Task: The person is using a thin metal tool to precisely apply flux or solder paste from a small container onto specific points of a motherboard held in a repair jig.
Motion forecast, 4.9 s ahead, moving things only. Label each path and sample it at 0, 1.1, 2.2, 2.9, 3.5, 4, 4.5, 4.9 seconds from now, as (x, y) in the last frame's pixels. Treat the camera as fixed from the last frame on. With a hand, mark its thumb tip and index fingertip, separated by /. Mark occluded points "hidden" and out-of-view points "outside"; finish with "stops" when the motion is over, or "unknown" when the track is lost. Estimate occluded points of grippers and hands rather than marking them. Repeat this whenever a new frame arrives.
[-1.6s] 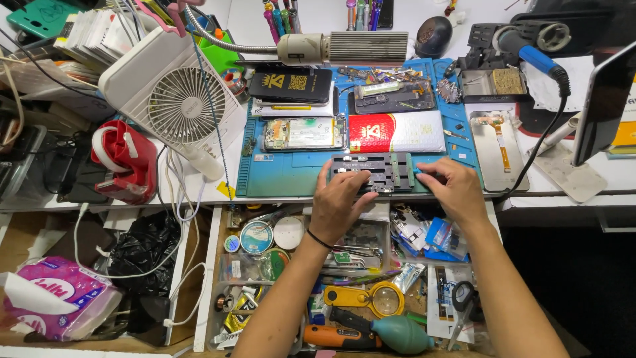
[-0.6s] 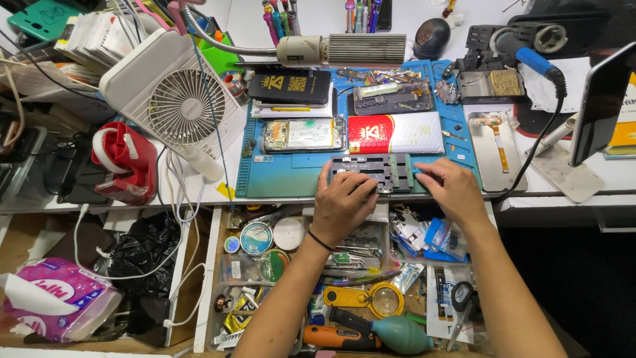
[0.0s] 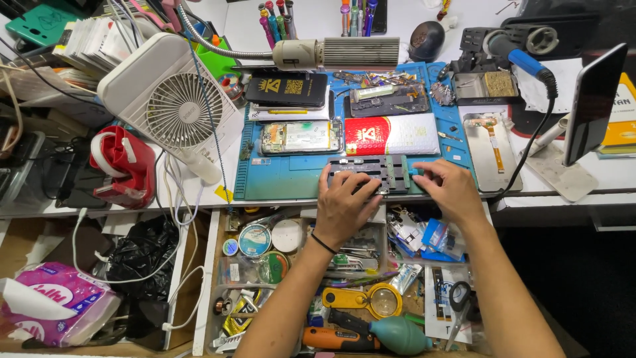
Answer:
left hand: (380, 195)/(380, 181) (346, 183)/(330, 155) (344, 187)/(327, 151) (341, 183)/(329, 153) (348, 186)/(337, 156) (374, 195)/(376, 181) (374, 195)/(374, 181) (375, 195)/(377, 187)
right hand: (415, 178)/(413, 167) (413, 176)/(411, 168) (414, 177)/(414, 168) (414, 177)/(411, 168) (422, 181)/(423, 151) (423, 178)/(418, 158) (422, 178)/(417, 159) (417, 174)/(412, 166)

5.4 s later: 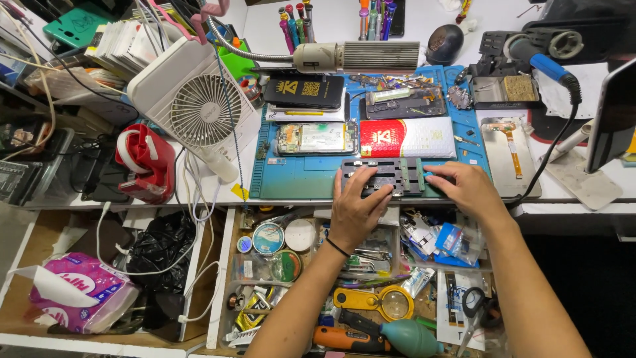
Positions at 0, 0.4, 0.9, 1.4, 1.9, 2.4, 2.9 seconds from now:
left hand: (390, 197)/(392, 188) (390, 198)/(393, 189) (373, 219)/(380, 207) (135, 194)/(153, 218) (112, 201)/(93, 188) (155, 174)/(153, 165) (354, 247)/(329, 268)
right hand: (429, 177)/(424, 169) (428, 180)/(427, 173) (441, 183)/(431, 173) (446, 181)/(438, 172) (444, 180)/(434, 170) (445, 184)/(435, 179) (431, 188)/(435, 189)

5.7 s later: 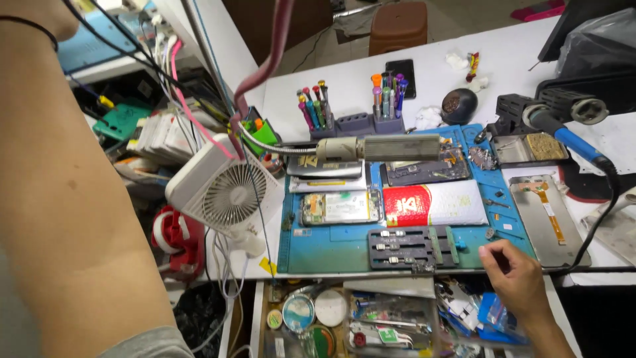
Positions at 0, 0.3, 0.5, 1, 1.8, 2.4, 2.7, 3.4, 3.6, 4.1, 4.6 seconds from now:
right hand: (483, 254)/(483, 261) (489, 249)/(493, 256) (492, 253)/(497, 260) (491, 253)/(496, 261) (490, 253)/(497, 262) (490, 255)/(496, 263) stops

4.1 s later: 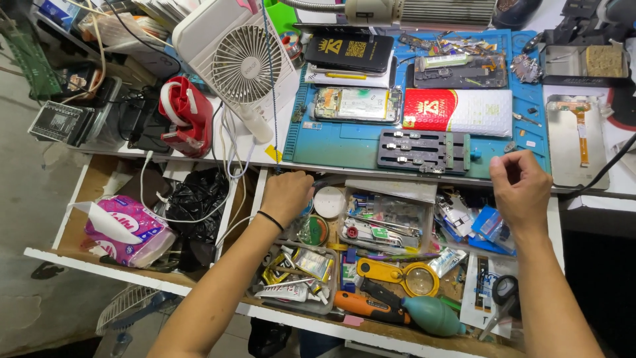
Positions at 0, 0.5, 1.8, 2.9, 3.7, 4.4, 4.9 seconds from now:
round metal flux tin: hidden hidden hidden (294, 199) (403, 213) (417, 209) (394, 234)
tin lid with teal label: hidden hidden hidden (294, 197) (403, 211) (418, 207) (394, 233)
left hand: (313, 189)/(302, 193) (317, 189)/(307, 190) (312, 200)/(292, 189) (286, 214)/(299, 182) (412, 240)/(423, 188) (436, 224)/(422, 187) (406, 267)/(408, 207)
right hand: (495, 159)/(499, 169) (492, 160)/(496, 171) (489, 161)/(494, 171) (490, 160)/(495, 171) (441, 199)/(386, 219) (440, 200)/(400, 216) (411, 201)/(374, 235)

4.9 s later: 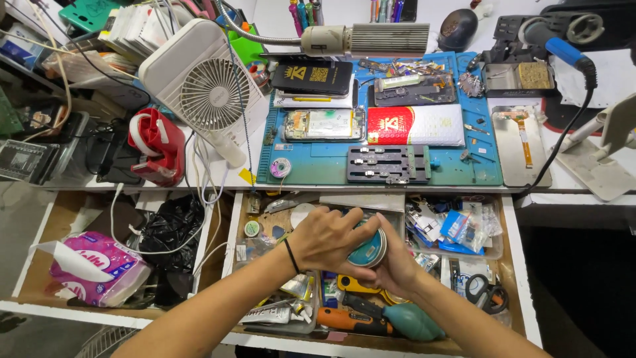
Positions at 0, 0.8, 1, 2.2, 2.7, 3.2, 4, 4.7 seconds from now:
round metal flux tin: (367, 246) (424, 200) (421, 203) (373, 211) (321, 159) stops
tin lid with teal label: (365, 245) (384, 186) (374, 190) (347, 235) stops
small clear plastic bag: hidden hidden hidden hidden hidden hidden (356, 234) (386, 215)
left hand: (377, 277)/(375, 219) (374, 172)/(391, 163) (352, 181)/(376, 167) (378, 233)/(351, 161) (330, 179)/(299, 128) (371, 244)/(377, 241) (351, 208)/(351, 206) (378, 206)/(378, 205)
right hand: (378, 213)/(347, 249) (454, 184)/(405, 179) (450, 186)/(402, 178) (401, 237)/(397, 172) (436, 182)/(432, 162) (464, 170)/(446, 183) (442, 181)/(429, 180) (387, 213)/(388, 218)

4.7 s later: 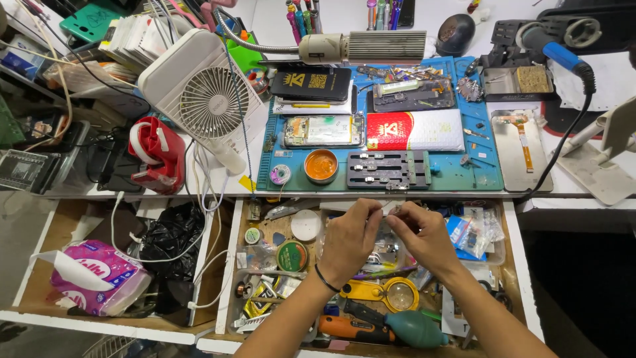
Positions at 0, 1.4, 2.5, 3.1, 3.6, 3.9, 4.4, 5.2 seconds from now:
thin metal tweezers: hidden (372, 231) (321, 203) (346, 207) (375, 229) (379, 228) (367, 211) (375, 244)
small clear plastic bag: (387, 221) (387, 234) (409, 231) (396, 254) hidden hidden hidden hidden
left hand: (378, 212)/(378, 211) (371, 233)/(378, 228) (333, 210)/(334, 205) (346, 219)/(351, 195) (381, 236)/(386, 222) (378, 236)/(383, 225) (365, 225)/(368, 202) (389, 249)/(395, 232)
right hand: (387, 219)/(389, 224) (401, 218)/(384, 233) (407, 229)/(424, 244) (384, 239)/(398, 257) (398, 218)/(388, 233) (456, 209)/(439, 237) (422, 206)/(423, 232) (412, 208)/(394, 239)

